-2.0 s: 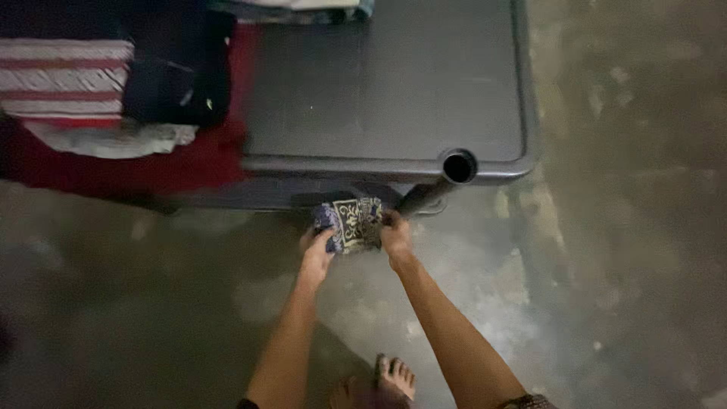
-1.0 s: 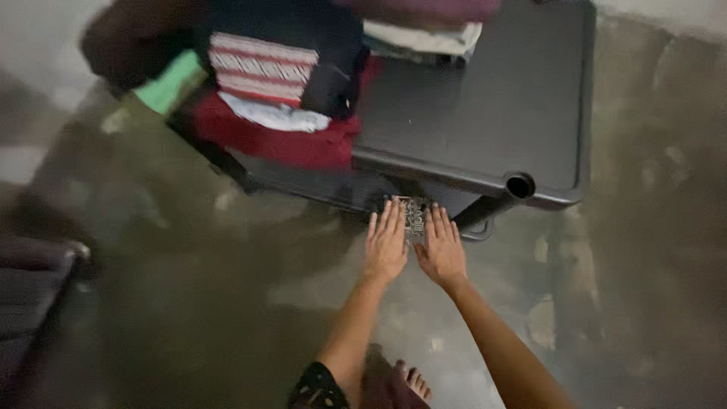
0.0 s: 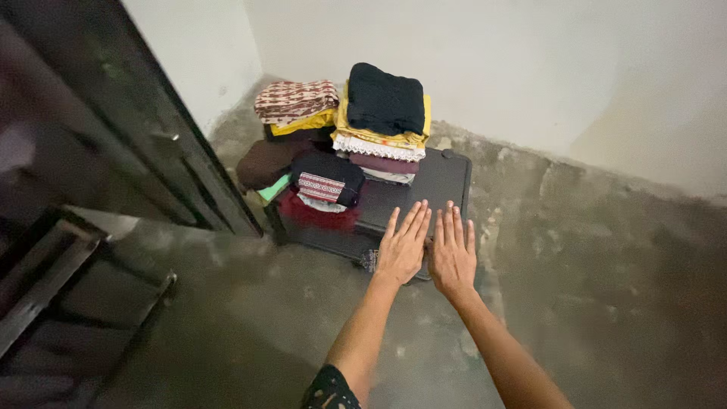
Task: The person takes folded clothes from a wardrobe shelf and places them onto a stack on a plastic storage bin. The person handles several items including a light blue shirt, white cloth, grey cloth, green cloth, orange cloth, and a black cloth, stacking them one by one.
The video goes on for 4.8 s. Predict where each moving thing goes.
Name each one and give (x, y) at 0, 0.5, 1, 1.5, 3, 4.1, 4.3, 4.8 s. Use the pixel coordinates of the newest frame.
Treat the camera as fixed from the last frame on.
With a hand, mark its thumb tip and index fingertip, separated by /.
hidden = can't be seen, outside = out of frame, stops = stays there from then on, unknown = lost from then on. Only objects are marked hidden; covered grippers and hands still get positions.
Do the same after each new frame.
left hand: (425, 241)/(429, 208) (409, 242)/(416, 205) (328, 208)/(323, 173) (180, 186)/(159, 148) outside outside outside outside
right hand: (427, 239)/(441, 212) (423, 240)/(424, 205) (335, 210)/(334, 170) (184, 183)/(176, 138) outside outside outside outside

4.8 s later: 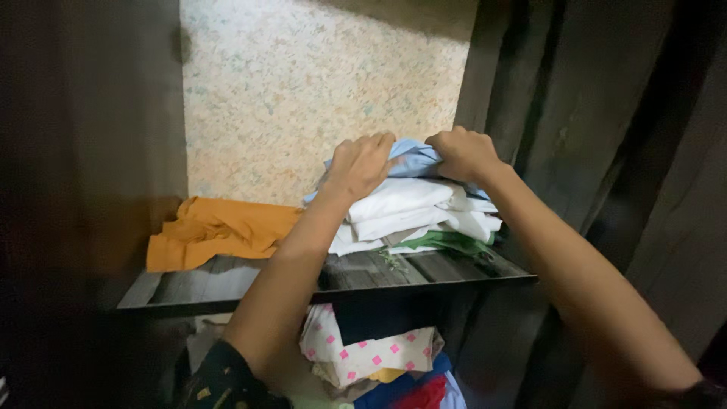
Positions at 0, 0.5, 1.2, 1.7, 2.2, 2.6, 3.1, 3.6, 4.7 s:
light blue folded shirt: (410, 159) (426, 164) (464, 147) (525, 178) (621, 259) outside hidden hidden hidden
left hand: (401, 159)/(388, 145) (383, 168)/(385, 147) (416, 113)/(438, 87) (460, 131)/(487, 92) (495, 166)/(538, 111) (530, 248)/(579, 202) unknown
right hand: (438, 170)/(428, 150) (473, 179)/(466, 164) (532, 144)/(529, 123) (623, 156)/(616, 136) outside outside unknown

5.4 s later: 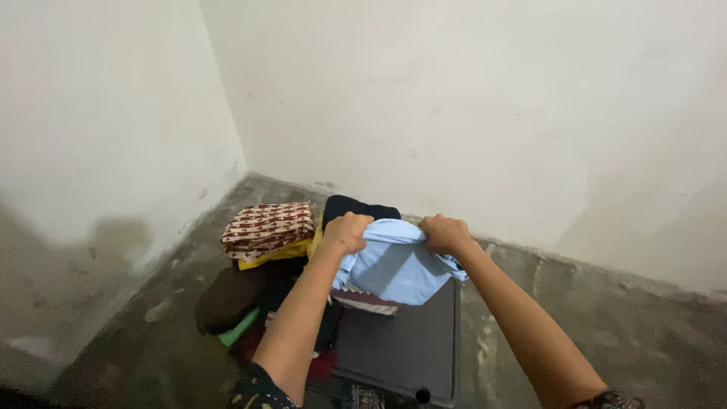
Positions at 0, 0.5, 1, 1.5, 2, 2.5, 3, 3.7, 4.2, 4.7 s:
light blue folded shirt: (394, 259) (368, 240) (366, 242) (366, 237) (359, 214) stops
left hand: (357, 240)/(370, 225) (337, 233)/(341, 222) (335, 246)/(332, 238) (337, 220)/(326, 202) (358, 248)/(346, 220) (362, 261)/(347, 229) (359, 248)/(350, 220) (370, 236)/(360, 200) (380, 254)/(372, 213) (363, 282)/(354, 235)
right hand: (433, 243)/(424, 235) (401, 240)/(404, 234) (390, 256)/(396, 248) (381, 226)/(390, 218) (358, 239)/(373, 218) (359, 249)/(377, 228) (365, 245)/(378, 220) (381, 230)/(401, 194) (387, 242)/(408, 200) (368, 268)/(389, 217)

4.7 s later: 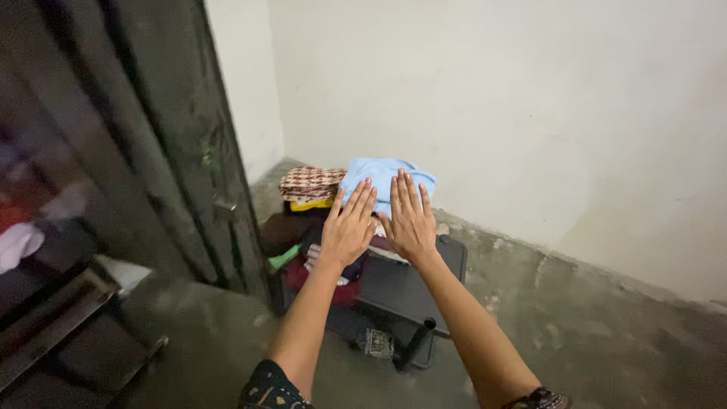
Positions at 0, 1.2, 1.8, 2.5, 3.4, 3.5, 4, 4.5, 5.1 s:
left hand: (376, 221)/(372, 188) (86, 206)/(49, 170) outside outside outside outside outside outside outside
right hand: (380, 213)/(397, 178) (96, 201)/(93, 151) outside outside outside outside outside outside outside

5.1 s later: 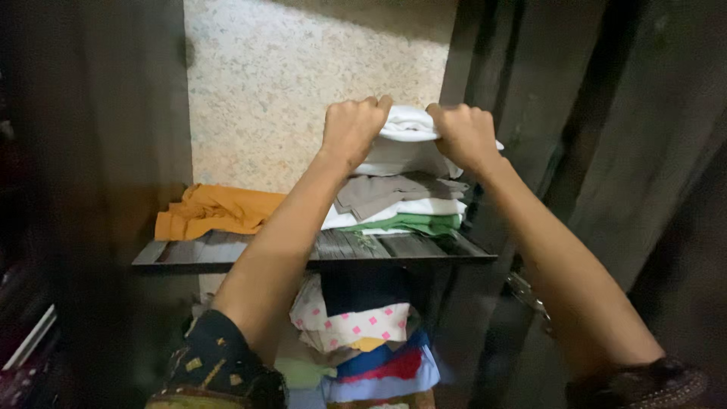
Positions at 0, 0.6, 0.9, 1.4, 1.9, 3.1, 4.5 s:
white folded cloth: (407, 136) (469, 163) (511, 215) outside hidden hidden hidden
left hand: (363, 124)/(378, 109) (422, 111)/(439, 91) (443, 151)/(464, 130) (533, 274)/(556, 265) outside unknown
right hand: (441, 130)/(435, 122) (521, 124)/(520, 111) (573, 163)/(569, 147) outside/(723, 318) outside unknown

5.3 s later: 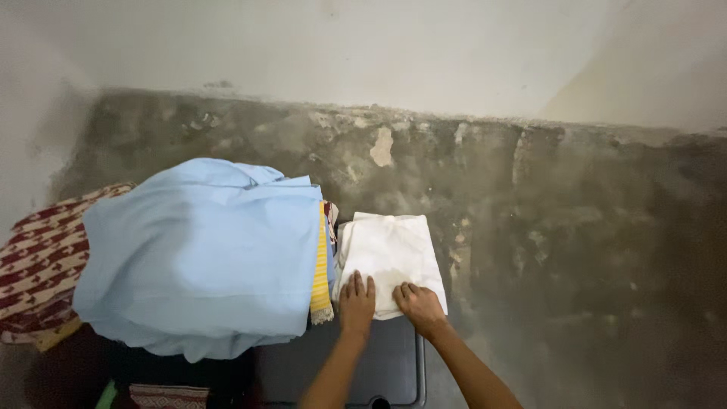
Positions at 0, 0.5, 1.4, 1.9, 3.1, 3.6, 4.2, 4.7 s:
white folded cloth: (389, 261) (366, 276) (366, 276) (366, 276) (366, 276) (366, 276) (366, 276) hidden
left hand: (366, 293)/(367, 274) (381, 316)/(372, 279) (370, 367)/(355, 307) outside unknown
right hand: (410, 301)/(402, 287) (391, 311)/(400, 281) (379, 363)/(412, 307) outside unknown

